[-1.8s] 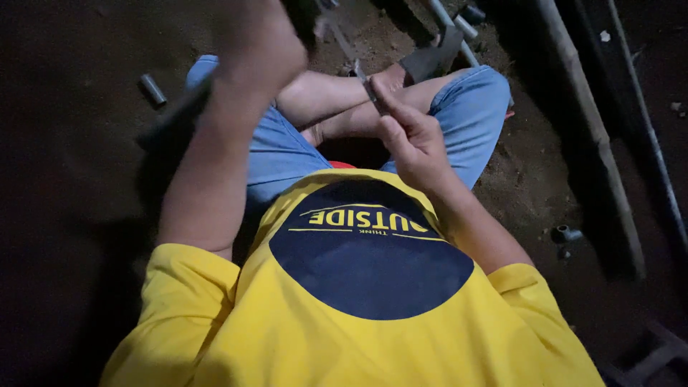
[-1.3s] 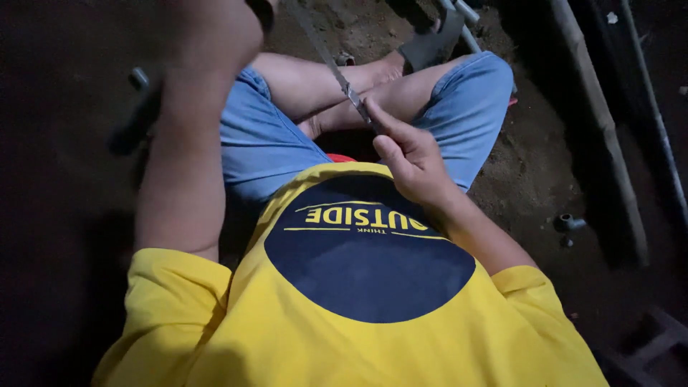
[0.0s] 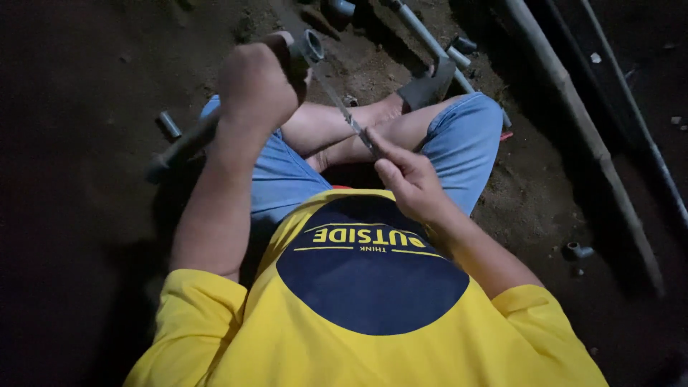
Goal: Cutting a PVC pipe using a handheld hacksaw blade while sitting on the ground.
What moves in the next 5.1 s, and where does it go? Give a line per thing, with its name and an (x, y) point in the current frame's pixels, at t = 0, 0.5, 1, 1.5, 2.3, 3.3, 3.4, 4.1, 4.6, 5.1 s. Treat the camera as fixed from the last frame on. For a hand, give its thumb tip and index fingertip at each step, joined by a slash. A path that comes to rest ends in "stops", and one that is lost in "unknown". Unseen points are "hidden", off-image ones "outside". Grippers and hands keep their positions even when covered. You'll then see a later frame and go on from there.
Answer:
short gray PVC pipe with end fittings: (217, 120) (271, 48) (264, 12) (209, 78) (227, 91) (234, 92) (219, 84) (214, 78) (208, 77) (204, 80)
hacksaw blade: (335, 99) (309, 59) (333, 62) (341, 42) (348, 37) (346, 29) (343, 41) (342, 41) (338, 43) (325, 51)
left hand: (294, 69)/(289, 55) (279, 80)/(255, 53) (288, 25)/(268, 12) (293, 41)/(282, 29) (323, 43)/(312, 42) (332, 50)/(306, 45) (310, 22)/(294, 18) (306, 20)/(283, 18) (303, 22)/(283, 13) (291, 17)/(272, 16)
right hand: (380, 166)/(367, 134) (370, 154)/(362, 122) (382, 149)/(373, 121) (382, 139)/(369, 109) (390, 142)/(379, 110) (386, 134)/(378, 104) (390, 135)/(378, 109) (388, 137)/(376, 108) (385, 140)/(374, 108) (380, 141)/(367, 114)

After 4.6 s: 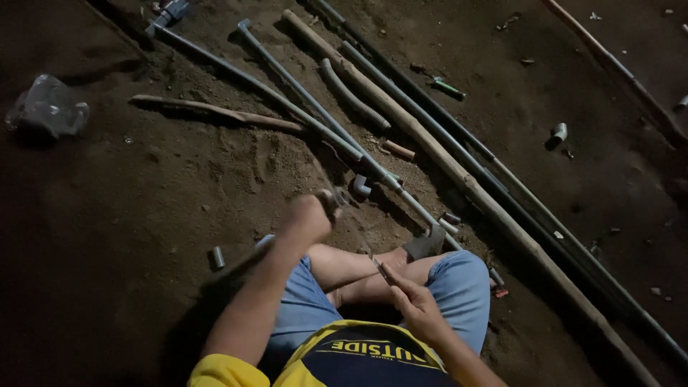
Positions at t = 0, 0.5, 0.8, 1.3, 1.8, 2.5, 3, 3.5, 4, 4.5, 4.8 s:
short gray PVC pipe with end fittings: (267, 247) (264, 249) (270, 253) (254, 257) (258, 254) (263, 270) (268, 266) (268, 272) (272, 263) (272, 261) (259, 262)
hacksaw blade: (355, 226) (346, 231) (350, 226) (347, 228) (345, 226) (348, 233) (346, 231) (346, 220) (349, 215) (343, 224) (343, 241)
left hand: (333, 215)/(320, 211) (325, 212)/(313, 212) (337, 223)/(322, 223) (322, 212)/(304, 213) (323, 212)/(304, 214) (322, 227)/(318, 225) (317, 229)/(317, 231) (329, 237)/(328, 241) (330, 236)/(326, 245) (319, 226)/(317, 238) (304, 219)/(303, 229)
right hand: (392, 291)/(382, 268) (388, 291)/(377, 272) (386, 286)/(376, 270) (391, 296)/(381, 277) (390, 291)/(378, 269) (384, 280)/(371, 251) (381, 292)/(365, 264) (375, 275)/(366, 245) (370, 279)/(362, 252) (380, 282)/(371, 260) (376, 300)/(367, 286)

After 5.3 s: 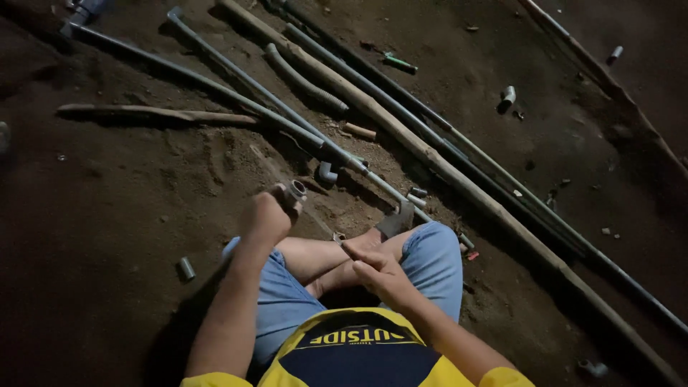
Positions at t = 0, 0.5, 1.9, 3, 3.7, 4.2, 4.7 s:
short gray PVC pipe with end fittings: (230, 258) (217, 253) (233, 244) (224, 250) (261, 268) (259, 267) (267, 261)
hacksaw blade: (307, 209) (311, 222) (320, 204) (318, 218) (325, 199) (323, 203) (330, 197)
left hand: (277, 211)/(278, 217) (257, 210)/(260, 220) (277, 195)/(275, 211) (285, 199)/(274, 207) (321, 226)/(317, 223) (314, 223)/(314, 222) (326, 228)/(324, 228)
right hand: (355, 263)/(343, 244) (357, 273)/(345, 252) (378, 265)/(362, 243) (367, 269)/(350, 246) (361, 248)/(359, 225) (362, 250)/(347, 224) (363, 245)/(346, 217)

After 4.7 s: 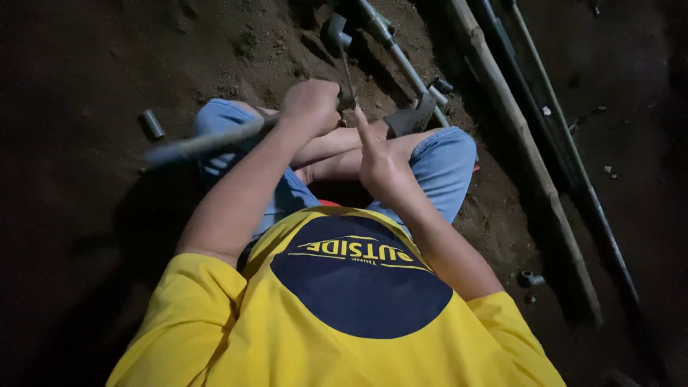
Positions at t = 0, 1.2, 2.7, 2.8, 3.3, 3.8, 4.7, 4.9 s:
short gray PVC pipe with end fittings: (245, 131) (229, 122) (225, 126) (219, 128) (214, 130) (214, 127) (210, 122) (211, 119)
hacksaw blade: (347, 73) (337, 89) (331, 96) (328, 97) (310, 68) (321, 95) (321, 97) (313, 66)
left hand: (326, 112)/(324, 110) (301, 80)/(302, 77) (291, 82)/(291, 78) (293, 89)/(291, 86) (287, 91)/(289, 86) (283, 81)/(284, 79) (288, 83)/(291, 81) (286, 80)/(288, 76)
right hand: (369, 148)/(359, 108) (366, 166)/(357, 125) (370, 180)/(358, 133) (366, 174)/(355, 133) (339, 157)/(334, 111) (359, 174)/(343, 131) (349, 181)/(344, 136) (342, 155)/(335, 105)

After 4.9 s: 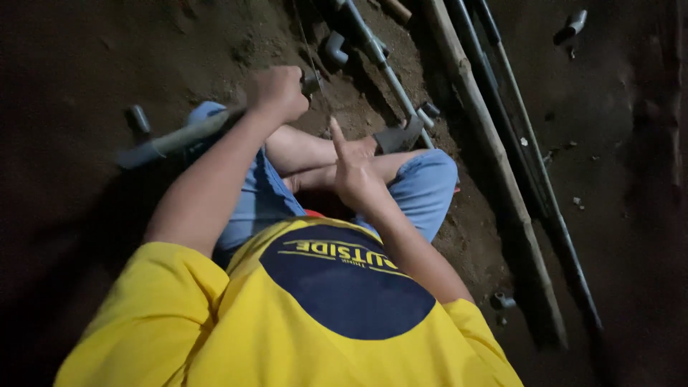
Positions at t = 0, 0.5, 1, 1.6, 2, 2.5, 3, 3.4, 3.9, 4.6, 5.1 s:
short gray PVC pipe with end fittings: (215, 123) (225, 121) (220, 115) (238, 119) (218, 110) (220, 117) (233, 124) (234, 126) (233, 126) (240, 124) (246, 128)
hacksaw blade: (318, 82) (330, 106) (325, 98) (331, 79) (326, 80) (330, 90) (338, 83) (334, 87) (333, 86) (342, 89) (345, 78)
left hand: (290, 93)/(293, 90) (291, 87)/(290, 91) (287, 84)/(286, 87) (306, 90)/(307, 92) (297, 81)/(295, 80) (300, 83)/(296, 76) (309, 98)/(311, 93) (307, 100)/(310, 99) (311, 103)/(313, 101) (313, 100)/(314, 105) (322, 107)/(324, 116)
right hand: (338, 166)/(335, 119) (350, 178)/(344, 143) (345, 173)/(341, 135) (345, 156)/(347, 115) (338, 158)/(341, 115) (354, 168)/(349, 125) (352, 162)/(350, 126) (349, 167)/(349, 127) (350, 160)/(349, 124) (361, 163)/(348, 130) (360, 166)/(359, 124)

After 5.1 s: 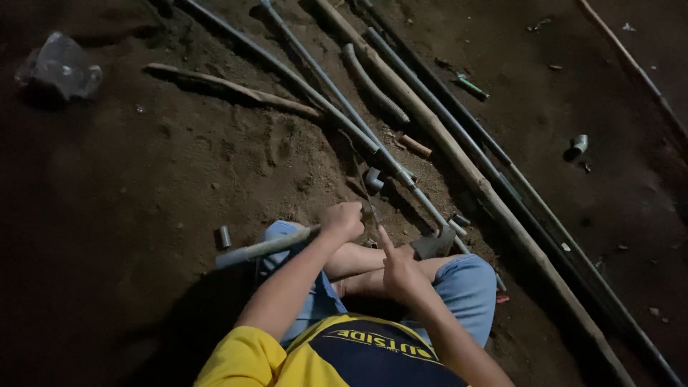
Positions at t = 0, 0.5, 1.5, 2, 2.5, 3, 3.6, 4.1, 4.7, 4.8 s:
short gray PVC pipe with end fittings: (292, 239) (295, 238) (289, 230) (305, 236) (305, 230) (295, 226) (307, 235) (309, 234) (300, 226) (296, 227)
hacksaw blade: (367, 193) (370, 194) (364, 201) (379, 194) (379, 198) (369, 198) (380, 192) (380, 188) (375, 198) (373, 201)
left hand: (351, 217)/(352, 223) (353, 213)/(354, 217) (344, 199)/(344, 199) (362, 217)/(364, 220) (356, 201)/(356, 207) (345, 195)/(349, 191) (364, 215)/(368, 219) (370, 215)/(372, 216) (357, 189)/(356, 196) (352, 191)/(350, 197)
right hand: (387, 262)/(382, 227) (391, 266)/(387, 229) (390, 268)/(385, 232) (398, 262)/(394, 222) (400, 264)/(396, 223) (397, 265)/(392, 227) (400, 253)/(389, 221) (401, 252)/(395, 215) (403, 263)/(396, 227) (399, 266)/(394, 230)

